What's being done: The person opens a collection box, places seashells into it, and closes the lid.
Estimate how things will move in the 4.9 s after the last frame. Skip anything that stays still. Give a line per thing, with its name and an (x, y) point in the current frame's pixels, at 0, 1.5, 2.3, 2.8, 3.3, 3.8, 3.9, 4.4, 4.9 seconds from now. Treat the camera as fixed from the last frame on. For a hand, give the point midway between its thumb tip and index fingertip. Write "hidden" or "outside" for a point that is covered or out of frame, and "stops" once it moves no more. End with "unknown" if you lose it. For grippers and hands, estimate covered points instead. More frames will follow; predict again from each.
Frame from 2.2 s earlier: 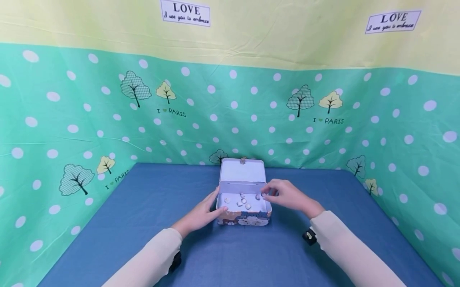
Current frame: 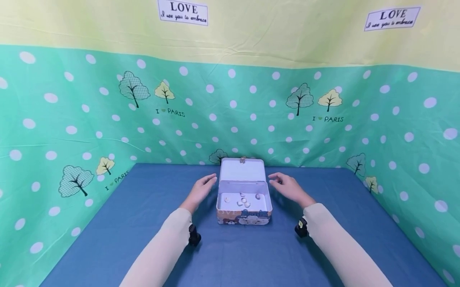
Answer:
left hand: (213, 176) (217, 171) (216, 170) (216, 163) (216, 160) (216, 162) (216, 162) (216, 165) (215, 168)
right hand: (268, 180) (263, 176) (265, 175) (265, 176) (266, 177) (267, 182) (267, 183) (254, 182) (244, 179)

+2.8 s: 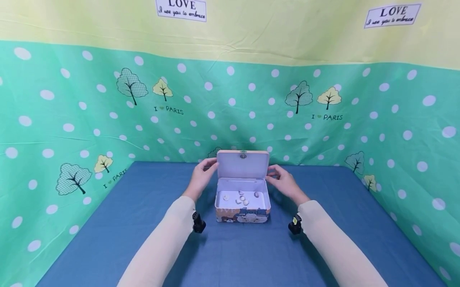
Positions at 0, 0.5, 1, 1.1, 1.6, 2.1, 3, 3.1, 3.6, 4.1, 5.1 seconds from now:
cartoon-printed tin box with hinged lid: (243, 187) (243, 189) (243, 189) (243, 189) (243, 191) (243, 192) (243, 199) stops
left hand: (215, 161) (215, 158) (214, 160) (214, 160) (214, 163) (214, 166) (215, 180) (215, 182) (215, 188) (216, 196) (217, 202)
right hand: (264, 174) (264, 175) (266, 180) (266, 182) (252, 181) (243, 177) (239, 195) (239, 197) (239, 208) (238, 216) (238, 226)

